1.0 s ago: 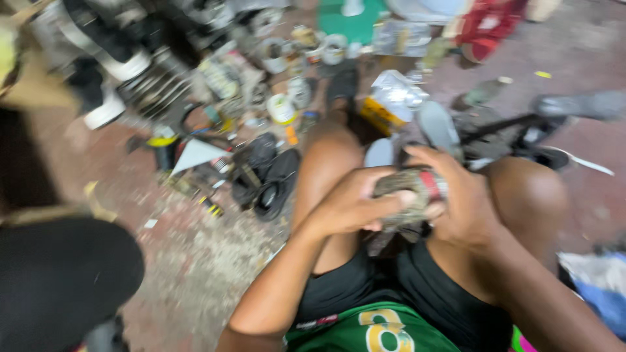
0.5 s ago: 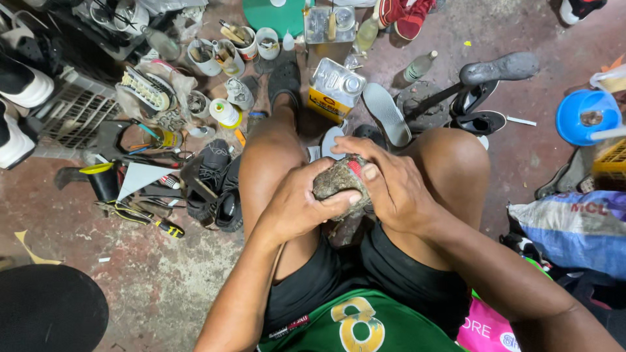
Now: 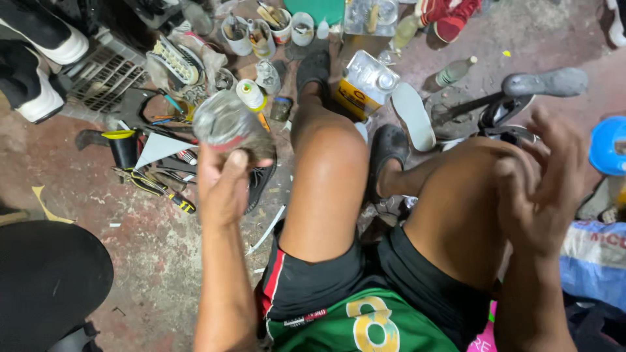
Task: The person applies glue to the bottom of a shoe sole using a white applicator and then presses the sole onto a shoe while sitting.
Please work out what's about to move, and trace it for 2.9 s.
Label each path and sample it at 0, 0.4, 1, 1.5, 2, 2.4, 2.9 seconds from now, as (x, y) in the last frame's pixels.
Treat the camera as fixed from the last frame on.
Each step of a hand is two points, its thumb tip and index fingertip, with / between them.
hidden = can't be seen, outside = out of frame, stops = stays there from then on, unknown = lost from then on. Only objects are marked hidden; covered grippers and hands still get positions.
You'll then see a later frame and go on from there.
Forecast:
small grimy glue jar with metal lid and red band: (233, 129) (237, 141) (282, 80) (307, 34) (303, 18) (303, 11) (337, 18)
left hand: (242, 153)/(233, 118) (246, 150)/(241, 148) (294, 90)/(272, 74) (314, 49)/(292, 16) (306, 14)/(305, 0) (306, 26)/(302, 6) (310, 80)/(308, 73)
right hand: (489, 163)/(534, 123) (481, 152)/(514, 125) (486, 152)/(509, 124) (505, 169)/(530, 142) unknown

